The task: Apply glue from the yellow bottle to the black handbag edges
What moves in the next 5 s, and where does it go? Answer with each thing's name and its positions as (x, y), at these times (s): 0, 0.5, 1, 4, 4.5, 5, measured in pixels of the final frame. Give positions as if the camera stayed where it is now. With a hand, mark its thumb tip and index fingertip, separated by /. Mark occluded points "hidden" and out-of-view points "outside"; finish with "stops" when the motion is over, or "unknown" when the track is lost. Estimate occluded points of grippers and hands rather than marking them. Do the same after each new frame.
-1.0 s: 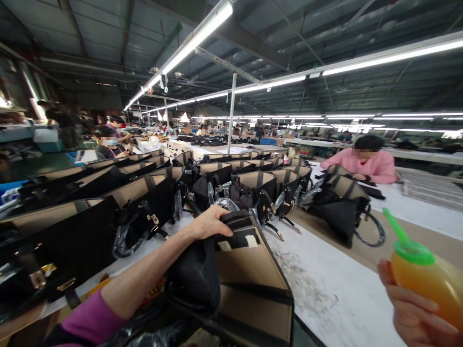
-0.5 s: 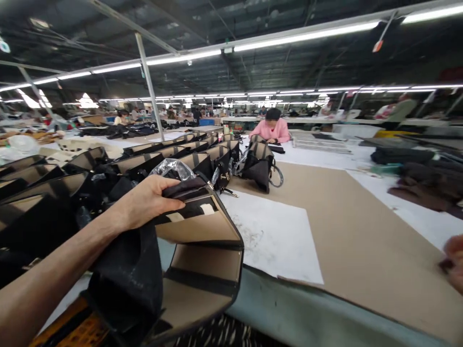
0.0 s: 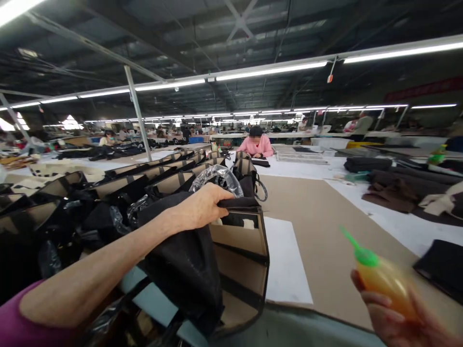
black handbag with tan lining: (213, 260) (168, 281) (166, 283) (249, 234) stops
yellow glue bottle with green nozzle: (383, 282) (279, 211) (263, 212) (387, 269) (358, 248) (353, 247)
left hand: (225, 211)/(227, 217) (185, 225)/(192, 219) (183, 229)/(191, 223) (274, 282)/(264, 281) (296, 281)/(287, 264) (274, 225)/(267, 229)
right hand: (386, 293)/(368, 269) (285, 212)/(278, 204) (267, 211)/(264, 205) (376, 278)/(360, 257) (353, 258)/(340, 239) (353, 255)/(340, 236)

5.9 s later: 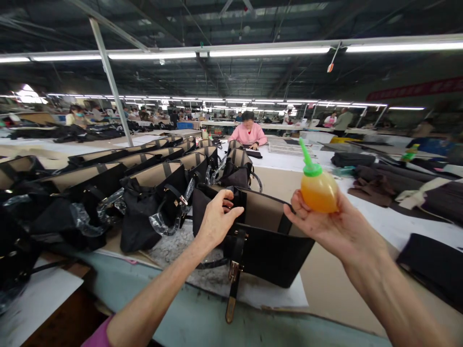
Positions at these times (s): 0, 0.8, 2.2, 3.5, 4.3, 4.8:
black handbag with tan lining: (253, 239) (262, 238) (253, 247) (233, 280) (231, 285) (231, 285)
yellow glue bottle with green nozzle: (318, 190) (318, 196) (408, 242) (370, 237) (369, 242) (365, 243)
left hand: (241, 209)/(236, 199) (249, 202)/(237, 200) (274, 185)/(277, 186) (268, 227)/(266, 227) (268, 231)/(265, 231) (268, 233)/(264, 232)
right hand: (327, 191)/(310, 184) (324, 196)/(308, 189) (426, 248)/(391, 224) (380, 250)/(386, 224) (376, 254)/(382, 230) (372, 255)/(376, 232)

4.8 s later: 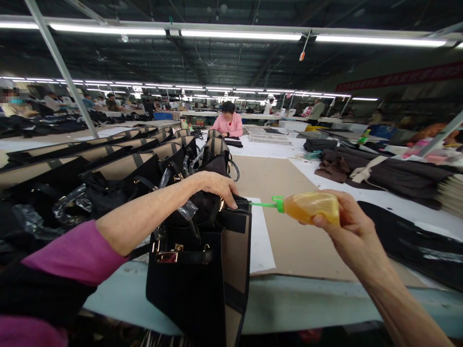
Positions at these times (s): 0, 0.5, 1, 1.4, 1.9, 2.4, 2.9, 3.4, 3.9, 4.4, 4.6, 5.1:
black handbag with tan lining: (201, 260) (201, 264) (202, 267) (202, 269) (203, 266) (202, 268) (218, 220) (210, 205) (208, 213) (208, 219) (206, 224) (204, 235)
yellow glue bottle with green nozzle: (309, 207) (310, 214) (309, 227) (305, 230) (296, 253) (292, 278) (309, 248) (285, 227) (277, 220) (276, 226) (276, 230) (278, 239)
left hand: (236, 210)/(234, 211) (235, 210)/(235, 210) (236, 210)/(237, 211) (234, 211)/(232, 211) (234, 212)/(234, 215) (234, 214)/(234, 215) (245, 182)/(242, 183) (244, 197)/(239, 194) (239, 202)/(236, 200) (236, 209)/(235, 207) (229, 212)/(234, 211) (219, 236)/(233, 228)
right hand: (313, 215)/(318, 197) (314, 220)/(317, 203) (313, 232)/(313, 216) (309, 236)/(310, 217) (300, 260)/(299, 239) (295, 285)/(292, 262) (317, 248)/(310, 237) (288, 229)/(291, 221) (278, 222)/(282, 214) (277, 226)/(279, 219) (277, 231)/(279, 223) (280, 237)/(279, 232)

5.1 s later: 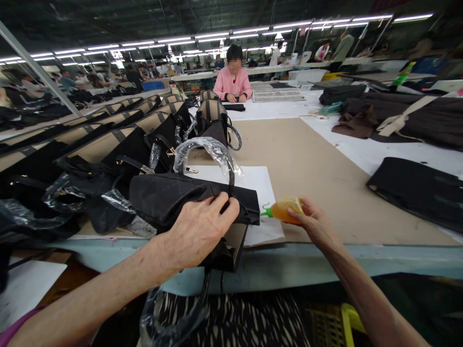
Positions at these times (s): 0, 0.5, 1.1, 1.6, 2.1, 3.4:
yellow glue bottle with green nozzle: (287, 210) (291, 212) (291, 223) (290, 236) (291, 248) (298, 259)
right hand: (290, 208)/(289, 202) (294, 209)/(291, 203) (294, 221)/(289, 213) (294, 233)/(288, 224) (296, 248)/(290, 234) (303, 266)/(307, 244)

